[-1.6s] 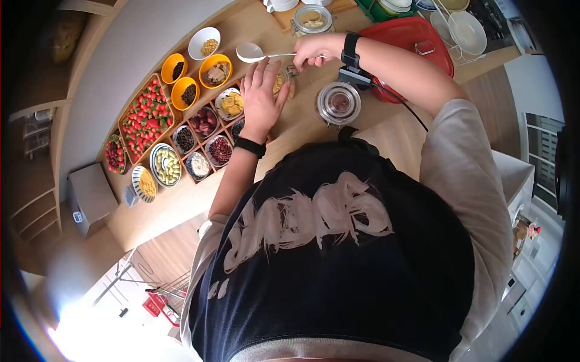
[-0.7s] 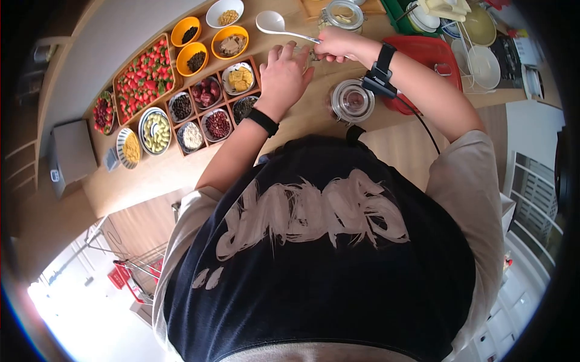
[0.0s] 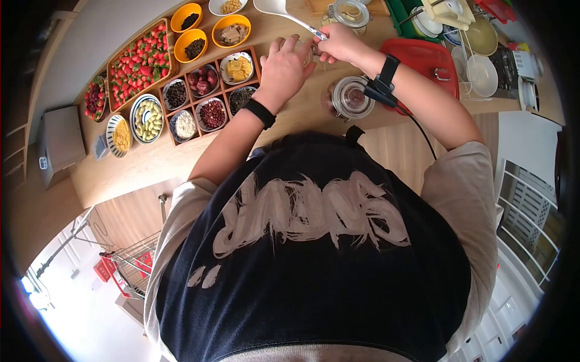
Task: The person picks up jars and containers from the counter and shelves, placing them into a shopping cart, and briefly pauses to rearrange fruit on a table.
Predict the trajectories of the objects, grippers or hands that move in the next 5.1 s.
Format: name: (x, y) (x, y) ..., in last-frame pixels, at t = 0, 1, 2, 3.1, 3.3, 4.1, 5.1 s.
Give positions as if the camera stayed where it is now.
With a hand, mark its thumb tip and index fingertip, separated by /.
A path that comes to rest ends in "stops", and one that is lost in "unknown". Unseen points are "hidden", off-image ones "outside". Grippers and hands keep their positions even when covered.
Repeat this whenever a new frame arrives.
white plastic ladle: (290, 16) (285, 37) (290, 42) (294, 37) (303, 28) (405, 26) (445, 76)
glass jar of yellow beans: (297, 60) (293, 68) (296, 66) (299, 65) (297, 65) (303, 56) (307, 53)
left hand: (311, 65)/(311, 41) (301, 71)/(304, 51) (302, 75)/(298, 45) (302, 75)/(300, 44) (302, 78)/(304, 41) (311, 68)/(300, 28) (311, 64)/(301, 28)
right hand: (316, 43)/(316, 44) (321, 56)/(322, 53) (316, 61)/(326, 59) (313, 53)/(329, 55) (332, 46)/(341, 50) (409, 71)/(410, 74) (437, 104)/(444, 102)

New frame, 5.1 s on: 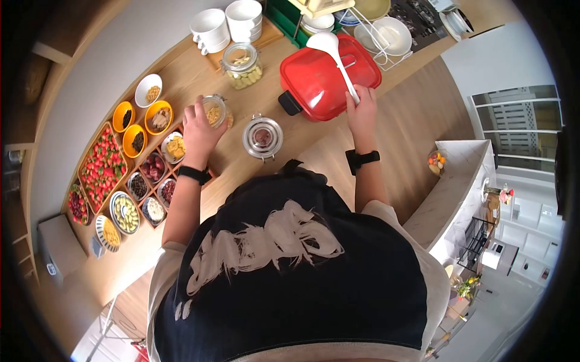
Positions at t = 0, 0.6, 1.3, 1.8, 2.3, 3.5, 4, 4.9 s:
white plastic ladle: (340, 63) (361, 56) (357, 54) (361, 59) stops
glass jar of yellow beans: (216, 113) (217, 114) (217, 114) (216, 114) (212, 113) (110, 233) (115, 224) (120, 216)
glass jar of red dates: (263, 138) (263, 138) (263, 138) (263, 138) (258, 141) (211, 127) hidden outside
left hand: (223, 121)/(201, 95) (223, 121)/(201, 95) (224, 122)/(201, 96) (223, 122)/(199, 97) (222, 124)/(197, 97) (117, 237)/(84, 237) (124, 231)/(85, 221) (129, 225)/(91, 212)
right hand: (349, 93)/(354, 87) (372, 81)/(376, 75) (372, 78)/(379, 70) (277, 153)/(260, 114) (265, 163)/(242, 125) (215, 139)/(188, 102) unknown

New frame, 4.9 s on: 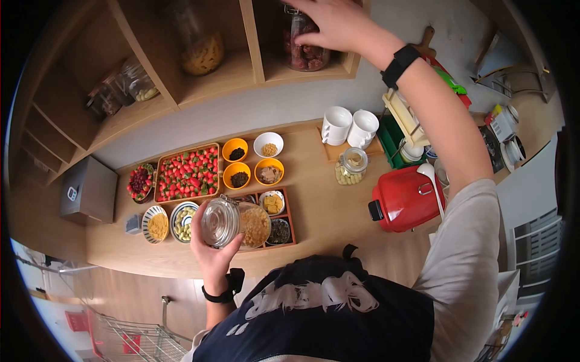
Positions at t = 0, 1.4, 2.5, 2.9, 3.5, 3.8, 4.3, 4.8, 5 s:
glass jar of yellow beans: (237, 224) (248, 217) (197, 268) (172, 306) (128, 315) (117, 307) (97, 288) (95, 255) (95, 247)
glass jar of pale cloves: (351, 167) (351, 167) (331, 182) (335, 179) (170, 233) (116, 224) (115, 180) stops
left hand: (241, 235)/(206, 202) (257, 227)/(219, 194) (198, 270)/(164, 255) (169, 309)/(140, 302) (119, 321)/(105, 312) (108, 310)/(96, 302) (89, 283)/(79, 279) (86, 253)/(79, 242) (87, 247)/(80, 235)
right hand: (304, 29)/outside (333, 132)/(334, 113) (330, 187)/(340, 158) (330, 179)/(343, 158) (154, 240)/(156, 204) (106, 228)/(102, 200) (108, 182)/(109, 163) stops

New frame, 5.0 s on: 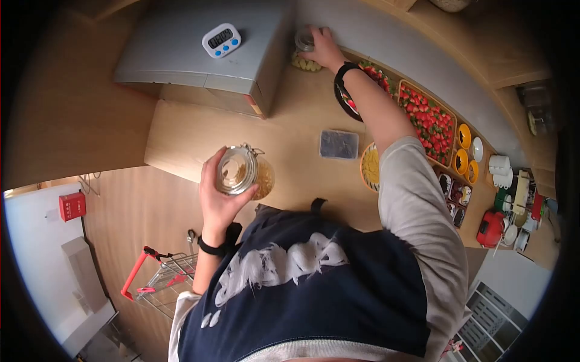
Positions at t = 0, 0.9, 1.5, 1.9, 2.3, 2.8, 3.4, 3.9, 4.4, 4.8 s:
glass jar of yellow beans: (248, 174) (304, 84) (300, 74) stops
small plastic box of dark berries: (339, 145) (339, 144) (331, 144) (332, 145) (336, 147) (504, 186) (498, 265) (509, 218) (545, 217) (533, 199)
left hand: (254, 186)/(224, 150) (316, 95)/(309, 59) (311, 83)/(304, 51) (316, 84)/(307, 53) (296, 132)/(299, 112) (270, 144)/(277, 132) (341, 165)/(345, 157) (391, 215)/(395, 206) (398, 236)/(400, 230) (377, 236)/(379, 230)
right hand: (300, 55)/(307, 25) (365, 154)/(368, 143) (343, 157)/(344, 136) (346, 154)/(342, 135) (346, 171)/(356, 137) (498, 209)/(521, 215) (497, 277)/(504, 279) (509, 233)/(513, 229) (541, 222)/(547, 225) (533, 212)/(541, 205)

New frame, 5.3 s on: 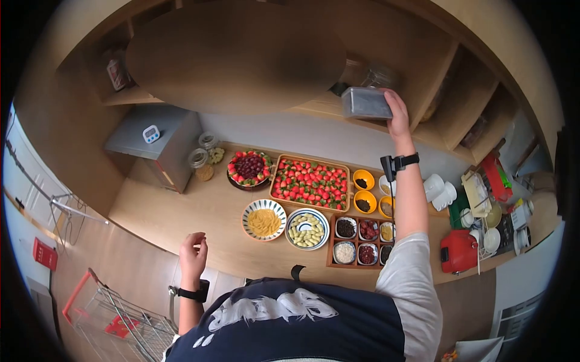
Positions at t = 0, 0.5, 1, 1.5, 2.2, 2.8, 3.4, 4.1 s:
small plastic box of dark berries: (368, 103) (358, 109) (238, 188) (234, 88) (241, 82) (237, 78) (242, 78) (242, 78)
left hand: (204, 240)/(204, 235) (200, 233)/(200, 227) (233, 221)/(221, 177) (241, 106)/(224, 78) (240, 84)/(222, 80) (236, 79)/(222, 73) (249, 102)/(249, 88) (253, 133)/(258, 122)
right hand: (386, 94)/(378, 91) (382, 101)/(373, 95) (254, 190)/(242, 160) (297, 215)/(297, 195) (296, 241)/(297, 226) (285, 245)/(284, 235) (342, 238)/(343, 231) (363, 259)/(364, 256)

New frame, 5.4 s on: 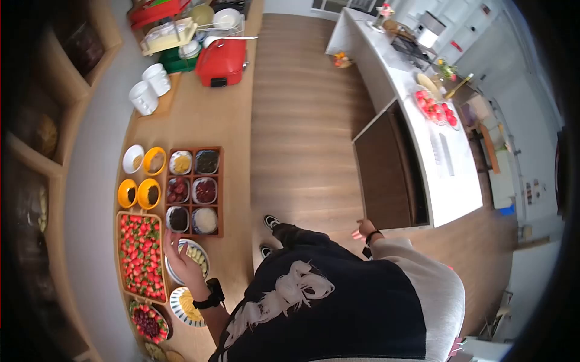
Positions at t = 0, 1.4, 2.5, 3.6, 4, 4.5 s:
long clear ribbed container: (442, 154) (442, 154) (452, 156) (439, 70) (404, 55) (392, 52)
clear rectangular plastic bin: hidden (398, 62) (398, 62) (391, 54) (381, 43) (381, 43)
left hand: (181, 250)/(166, 233) (361, 91)/(360, 92) (387, 52)/(386, 51) (384, 44)/(382, 46) (373, 36)/(371, 37) (375, 35)/(375, 35)
right hand: (356, 226)/(353, 223) (444, 156)/(455, 152) (448, 155)/(458, 162) (435, 70)/(445, 72) (406, 57)/(413, 58) (398, 56)/(398, 49)

